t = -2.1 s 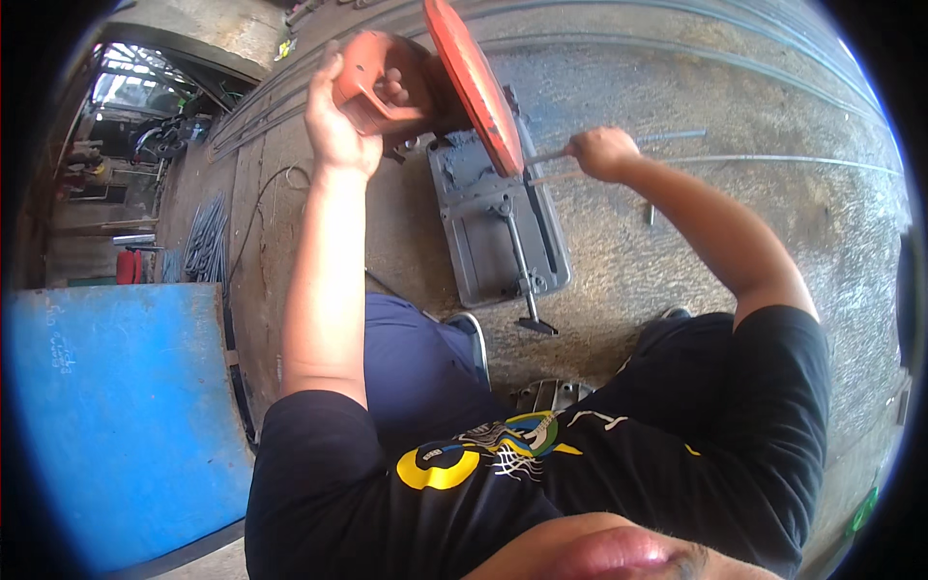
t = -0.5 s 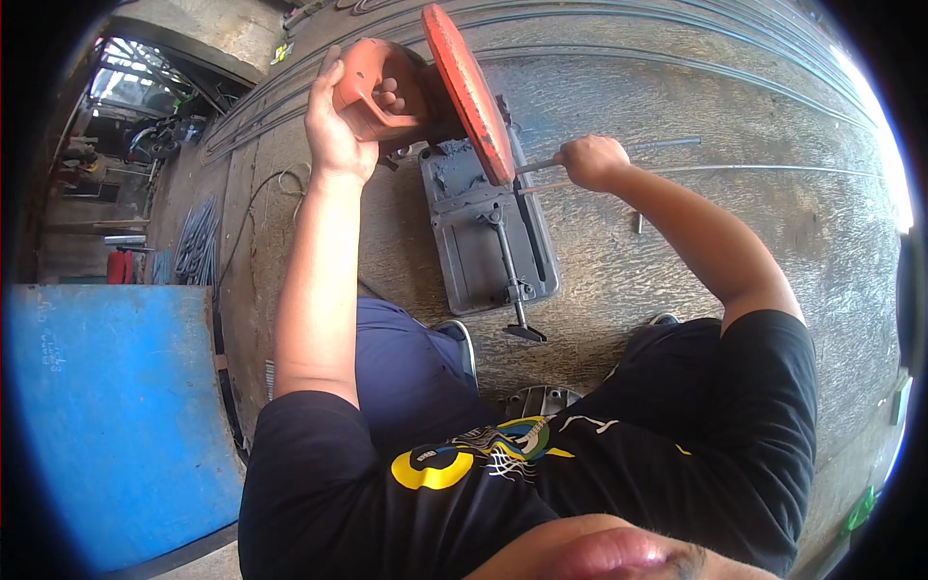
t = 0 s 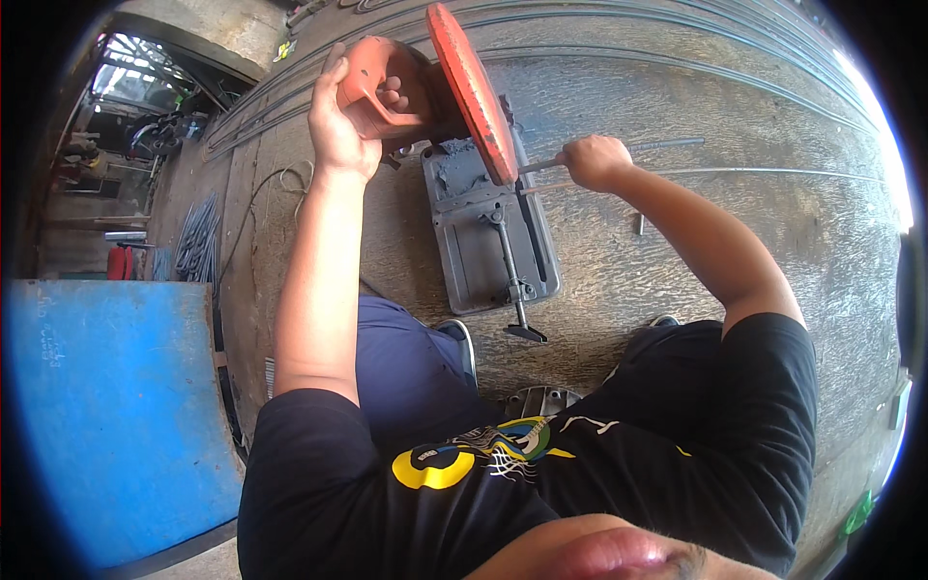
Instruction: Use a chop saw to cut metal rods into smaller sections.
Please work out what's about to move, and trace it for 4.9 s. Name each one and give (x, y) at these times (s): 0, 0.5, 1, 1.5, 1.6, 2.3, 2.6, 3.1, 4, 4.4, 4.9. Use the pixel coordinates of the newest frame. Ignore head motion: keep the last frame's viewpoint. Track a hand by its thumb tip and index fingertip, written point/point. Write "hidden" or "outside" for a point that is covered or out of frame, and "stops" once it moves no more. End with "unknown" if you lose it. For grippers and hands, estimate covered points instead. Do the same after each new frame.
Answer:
short metal rod: (615, 151) (614, 152) (613, 150) (606, 180) (595, 199) (574, 251) (572, 253) (570, 249) (567, 255) (560, 266) (556, 268)
left hand: (339, 65)/(350, 51) (338, 66)/(349, 49) (337, 66)/(351, 49) (335, 69)/(358, 49) (339, 64)/(349, 47) (339, 63)/(351, 47) (335, 66)/(354, 47) (335, 66)/(352, 48) (330, 64)/(377, 59) stops
right hand: (561, 158)/(569, 164) (563, 158)/(568, 163) (564, 157)/(567, 161) (577, 160)/(586, 183) (579, 168)/(581, 190) (562, 212)/(564, 235) (557, 214)/(558, 237) (556, 216)/(555, 232) (552, 216)/(551, 236) (541, 221)/(544, 245) (532, 225)/(537, 237)

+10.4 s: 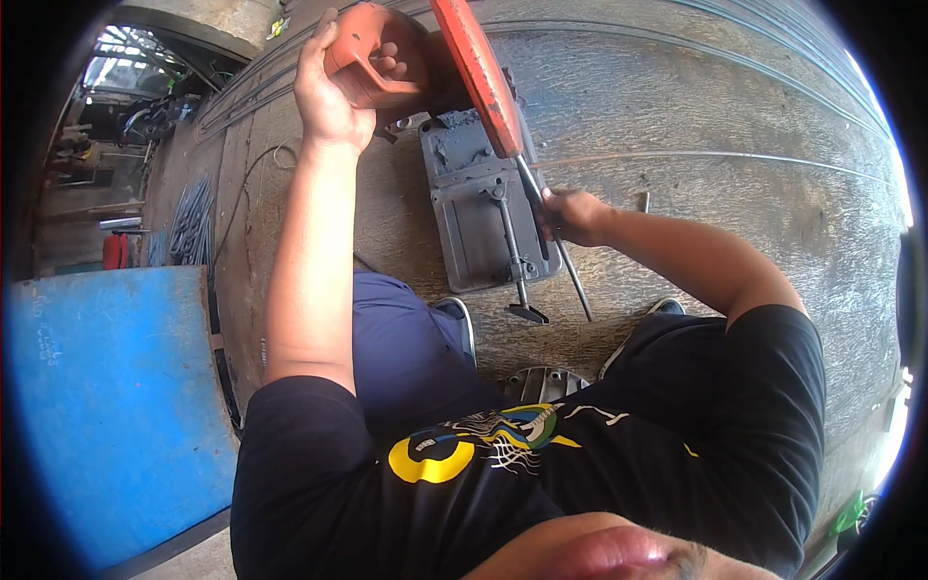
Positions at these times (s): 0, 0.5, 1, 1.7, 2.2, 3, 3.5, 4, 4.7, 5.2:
short metal rod: (557, 236) (557, 235) (557, 235) (558, 237) (559, 237) (558, 235) (558, 233) (559, 233) (564, 221) (570, 223)
right hand: (540, 190)/(537, 208) (539, 195)/(540, 214) (538, 195)/(541, 214) (539, 192)/(540, 213) (536, 199)/(539, 213) (530, 207)/(541, 211) (534, 200)/(540, 206) (540, 192)/(539, 206) stops

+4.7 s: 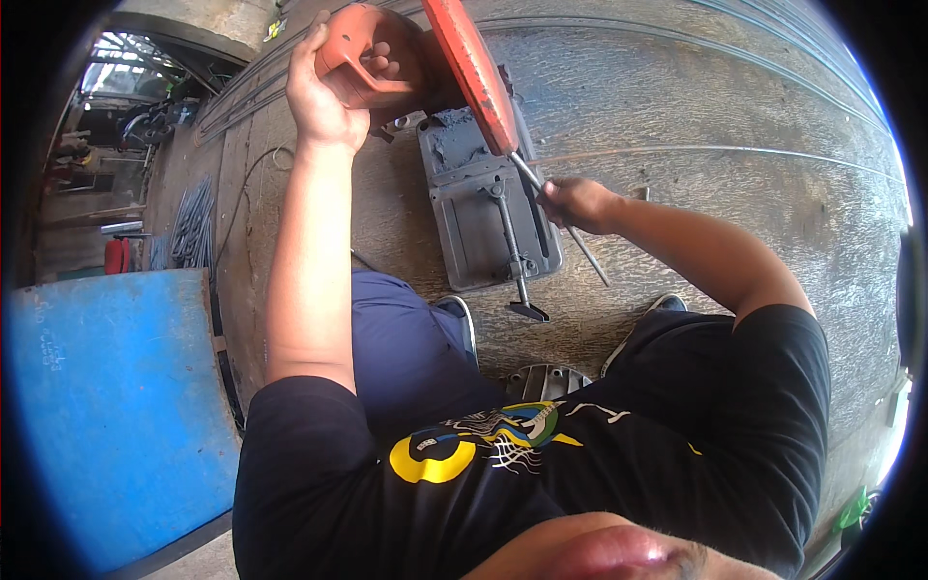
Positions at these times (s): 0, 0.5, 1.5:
short metal rod: (563, 217) (569, 219) (602, 196)
right hand: (541, 184)/(540, 204) (545, 186)/(543, 204) (573, 158)/(572, 176)

